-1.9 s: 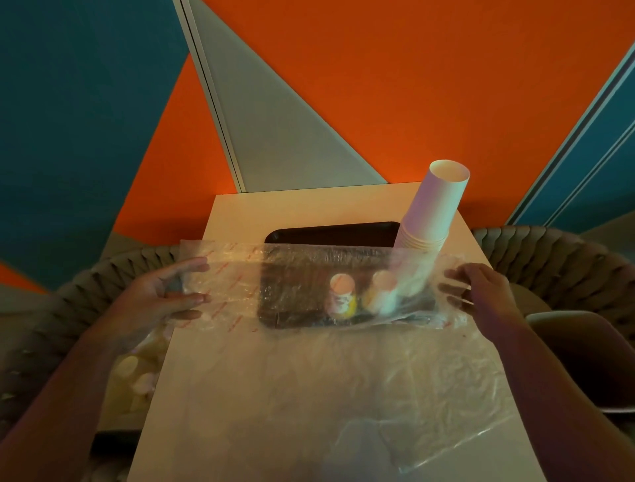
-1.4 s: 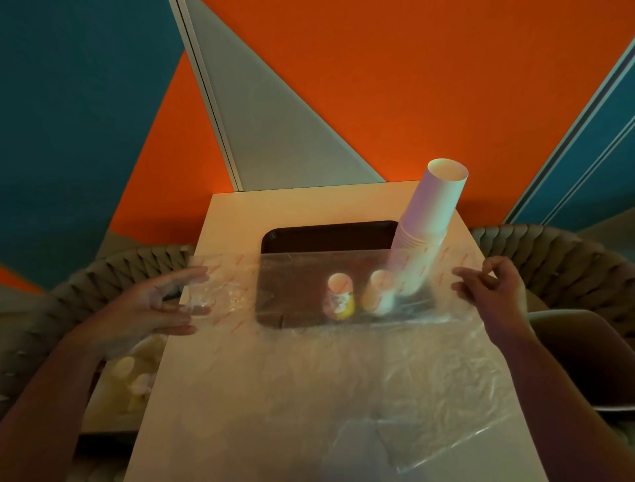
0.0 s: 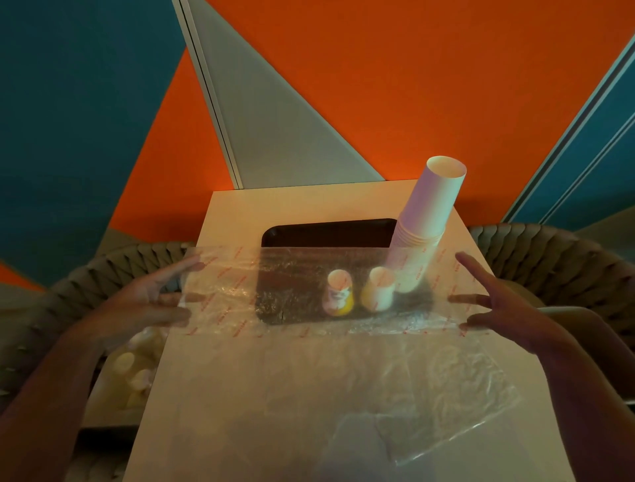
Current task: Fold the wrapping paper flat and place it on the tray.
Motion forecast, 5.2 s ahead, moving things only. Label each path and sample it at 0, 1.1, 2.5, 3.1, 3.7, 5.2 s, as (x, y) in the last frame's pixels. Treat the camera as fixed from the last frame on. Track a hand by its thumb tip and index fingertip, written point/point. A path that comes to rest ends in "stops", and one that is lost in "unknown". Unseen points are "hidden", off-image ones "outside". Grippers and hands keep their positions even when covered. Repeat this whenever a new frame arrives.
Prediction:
clear plastic wrapper with red print: (327, 291) (327, 287) (339, 256) (363, 174) (386, 296) (352, 263)
left hand: (194, 315)/(207, 259) (188, 314)/(204, 265) (301, 262)/(301, 200) (321, 214)/(332, 209) (299, 193)/(322, 197) (314, 248)/(291, 222)
right hand: (459, 330)/(453, 256) (459, 323)/(458, 256) (398, 230)/(361, 161) (378, 250)/(384, 206) (389, 204)/(382, 193) (379, 282)/(381, 263)

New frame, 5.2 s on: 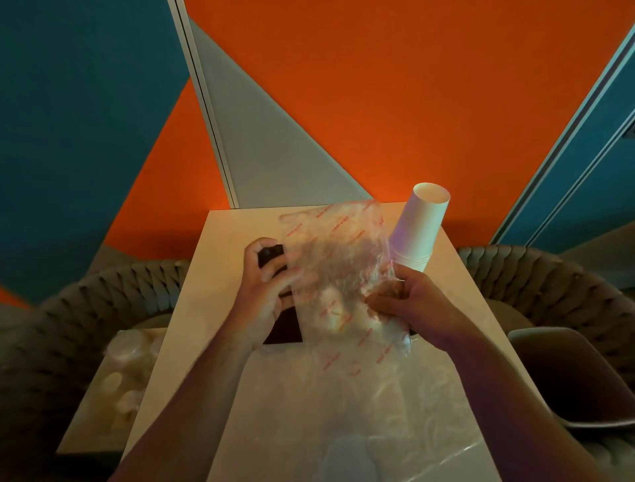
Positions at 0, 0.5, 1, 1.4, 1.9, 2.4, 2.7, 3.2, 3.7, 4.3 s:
clear plastic wrapper with red print: (342, 283) (339, 304) (330, 305) (322, 310) (321, 313) (317, 322) (307, 319) (306, 325) (316, 321) (304, 315)
left hand: (306, 268)/(285, 243) (296, 258)/(304, 243) (300, 266)/(308, 244) (293, 270)/(304, 252) (295, 276)/(305, 254) (286, 284)/(296, 259) (279, 282)/(291, 259) (286, 287)/(300, 265) (282, 285)/(289, 261) (270, 279)/(272, 259)
right hand: (368, 302)/(370, 283) (367, 327)/(363, 305) (369, 266)/(370, 264) (366, 272)/(352, 270) (359, 259)/(342, 261) (377, 238)/(354, 252) (371, 245)/(363, 261) (349, 251)/(332, 250) (368, 243)/(352, 243) (340, 347)/(335, 318)

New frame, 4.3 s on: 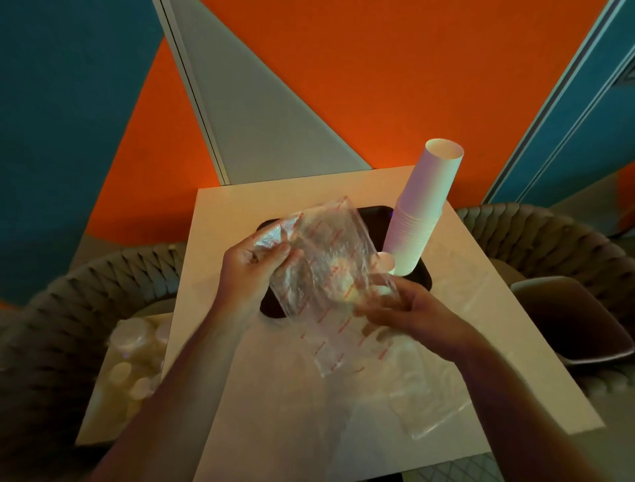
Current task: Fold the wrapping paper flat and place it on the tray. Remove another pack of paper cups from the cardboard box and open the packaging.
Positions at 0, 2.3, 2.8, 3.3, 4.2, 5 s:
clear plastic wrapper with red print: (327, 283) (462, 360) (462, 360) (461, 360) stops
left hand: (287, 250)/(288, 228) (470, 343)/(473, 326) unknown
right hand: (367, 311)/(358, 284) (456, 388)/(458, 354) unknown

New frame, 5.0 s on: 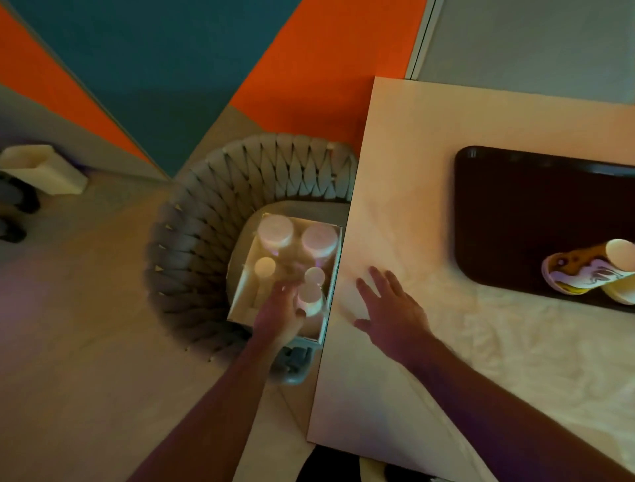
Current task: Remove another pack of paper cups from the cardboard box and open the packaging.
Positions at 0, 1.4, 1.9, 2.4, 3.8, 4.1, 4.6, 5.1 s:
pack of white paper cups in clear sleeve: (309, 300) (319, 300) (587, 378) outside outside outside outside outside
left hand: (302, 309)/(299, 281) (317, 332)/(303, 289) (579, 440)/(601, 318) outside outside outside outside outside
right hand: (354, 320)/(358, 274) (368, 295)/(360, 285) (569, 411)/(584, 406) outside outside outside outside outside

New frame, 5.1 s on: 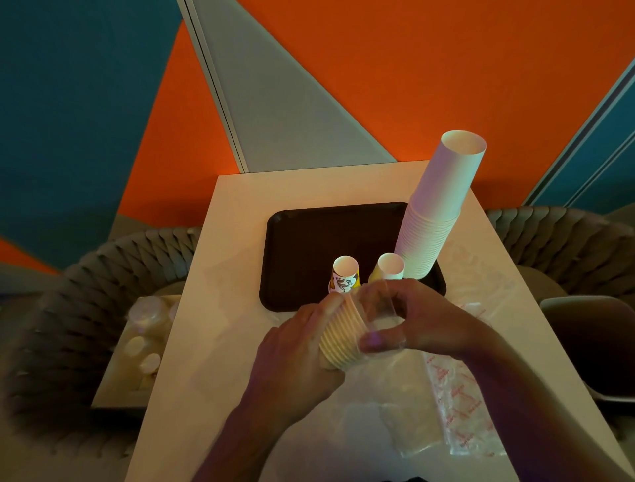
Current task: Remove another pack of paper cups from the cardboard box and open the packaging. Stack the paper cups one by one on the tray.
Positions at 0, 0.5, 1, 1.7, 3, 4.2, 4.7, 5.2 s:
pack of white paper cups in clear sleeve: (343, 333) (312, 312) (302, 315) (285, 322) (301, 327) (307, 318) (314, 323) (296, 316)
small white paper cup: (365, 320) (372, 294) (393, 301) (412, 243) (377, 270) stops
small white paper cup: hidden hidden hidden hidden hidden (355, 290) (344, 302) (405, 262)
left hand: (355, 366)/(344, 295) (339, 345)/(311, 279) (331, 355)/(297, 287) (314, 361)/(276, 297) (331, 364)/(293, 299) (339, 352)/(310, 294) (342, 355)/(313, 295) (327, 348)/(280, 292)
right hand: (355, 345)/(361, 314) (369, 340)/(364, 280) (370, 317)/(377, 285) (402, 257)/(426, 217) (389, 262)/(370, 256) (367, 315)/(360, 270) (345, 337)/(333, 276) (390, 277)/(412, 237)

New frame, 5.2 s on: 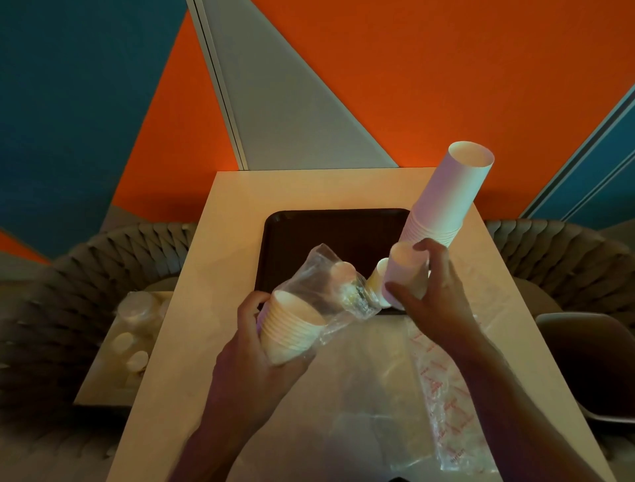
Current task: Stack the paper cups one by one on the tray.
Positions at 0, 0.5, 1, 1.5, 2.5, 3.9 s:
pack of white paper cups in clear sleeve: (292, 326) (287, 337) (288, 334) (303, 334) (315, 345) (284, 337)
small white paper cup: (405, 273) (395, 264) (386, 278) hidden hidden (379, 284)
small white paper cup: hidden hidden hidden hidden (343, 309) (402, 277)
left hand: (322, 361)/(277, 301) (318, 368)/(273, 311) (320, 368)/(272, 308) (334, 366)/(295, 310) (344, 378)/(311, 313) (311, 367)/(280, 314)
right hand: (389, 288)/(414, 248) (381, 273)/(400, 252) (393, 292)/(393, 267) (347, 285)/(340, 284) (358, 327)/(359, 280) (418, 298)/(401, 258)

